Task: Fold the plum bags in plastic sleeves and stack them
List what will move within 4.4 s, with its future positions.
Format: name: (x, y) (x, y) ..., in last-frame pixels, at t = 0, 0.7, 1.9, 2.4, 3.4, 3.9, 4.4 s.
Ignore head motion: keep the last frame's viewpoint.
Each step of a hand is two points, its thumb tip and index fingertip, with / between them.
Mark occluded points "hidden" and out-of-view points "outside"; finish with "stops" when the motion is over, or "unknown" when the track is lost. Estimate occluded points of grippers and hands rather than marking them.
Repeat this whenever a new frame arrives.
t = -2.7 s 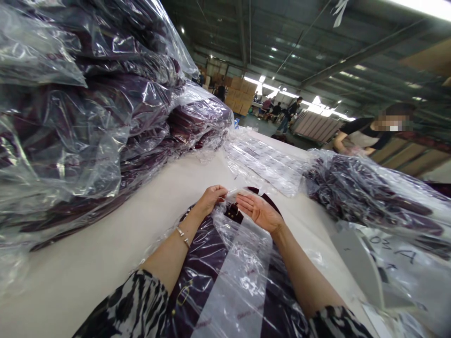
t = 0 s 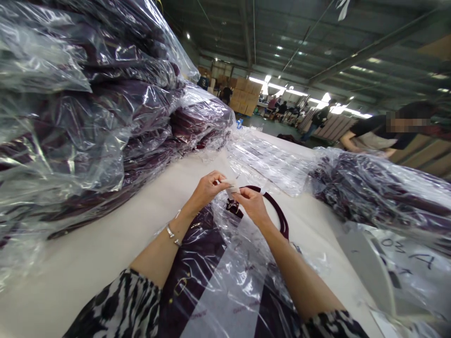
plum handbag in clear plastic sleeve: (236, 270) (229, 277) (232, 237) (245, 247) (219, 249) (207, 245) (187, 252)
left hand: (230, 184)/(225, 188) (216, 213)/(223, 215) unknown
right hand: (234, 196)/(234, 199) (244, 196)/(241, 196) (274, 209)/(279, 203) (294, 234)/(297, 243) (319, 329)/outside (261, 232)/(261, 216) unknown

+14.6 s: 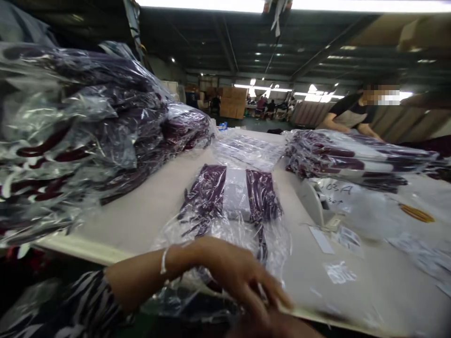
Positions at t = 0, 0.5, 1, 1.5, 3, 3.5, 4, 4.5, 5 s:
plum handbag in clear plastic sleeve: (234, 211) (233, 206) (228, 204) (234, 203) (230, 219) (235, 215) (230, 209) stops
left hand: (261, 279)/(273, 255) (198, 212)/(199, 195) (182, 216)/(185, 211) (209, 185)/(207, 178) (243, 317)/(250, 284) (266, 278)/(261, 281) (253, 290)/(251, 293) (255, 308)/(253, 305) (248, 314)/(249, 312)
right hand: (283, 317)/(266, 310) (257, 218)/(255, 217) (291, 221)/(292, 223) (258, 196)/(264, 190) (309, 297)/(324, 301) (280, 253)/(293, 254) (347, 330)/outside (329, 296)/(335, 292) (314, 294)/(321, 290)

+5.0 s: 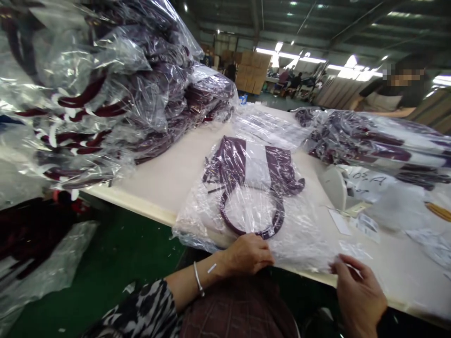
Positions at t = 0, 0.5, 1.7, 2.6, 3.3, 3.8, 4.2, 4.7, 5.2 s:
plum handbag in clear plastic sleeve: (255, 183) (252, 183) (255, 174) (256, 176) (253, 179) (254, 179) (255, 180) (252, 172) (252, 174)
left hand: (271, 264)/(270, 263) (172, 217)/(171, 222) (237, 176)/(234, 178) (242, 173)/(240, 174) (245, 173)/(238, 175) (246, 173)/(238, 175) (243, 174)/(240, 175) (242, 176)/(240, 176) (240, 176)/(239, 174)
right hand: (332, 258)/(337, 257) (274, 203)/(276, 181) (250, 178)/(250, 182) (253, 177)/(251, 174) (365, 192)/(365, 198) (376, 196)/(378, 201) unknown

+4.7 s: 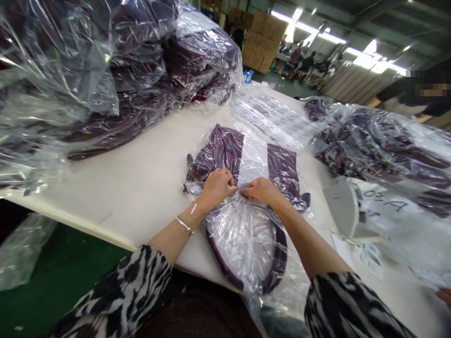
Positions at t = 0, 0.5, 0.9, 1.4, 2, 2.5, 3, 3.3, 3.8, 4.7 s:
plum handbag in clear plastic sleeve: (248, 188) (248, 189) (250, 194) (240, 186) (243, 185) (241, 196) (237, 199) (240, 202) (243, 204) (245, 201)
left hand: (234, 187)/(231, 188) (232, 187)/(230, 184) (232, 181)/(227, 172) unknown
right hand: (242, 193)/(249, 198) (251, 194)/(263, 198) (274, 188)/(282, 190) (281, 196)/(283, 199) (227, 309)/(214, 302) (216, 264)/(220, 249) (248, 261)/(247, 262) (251, 259)/(248, 260) (249, 255)/(247, 254) (219, 294)/(219, 279)

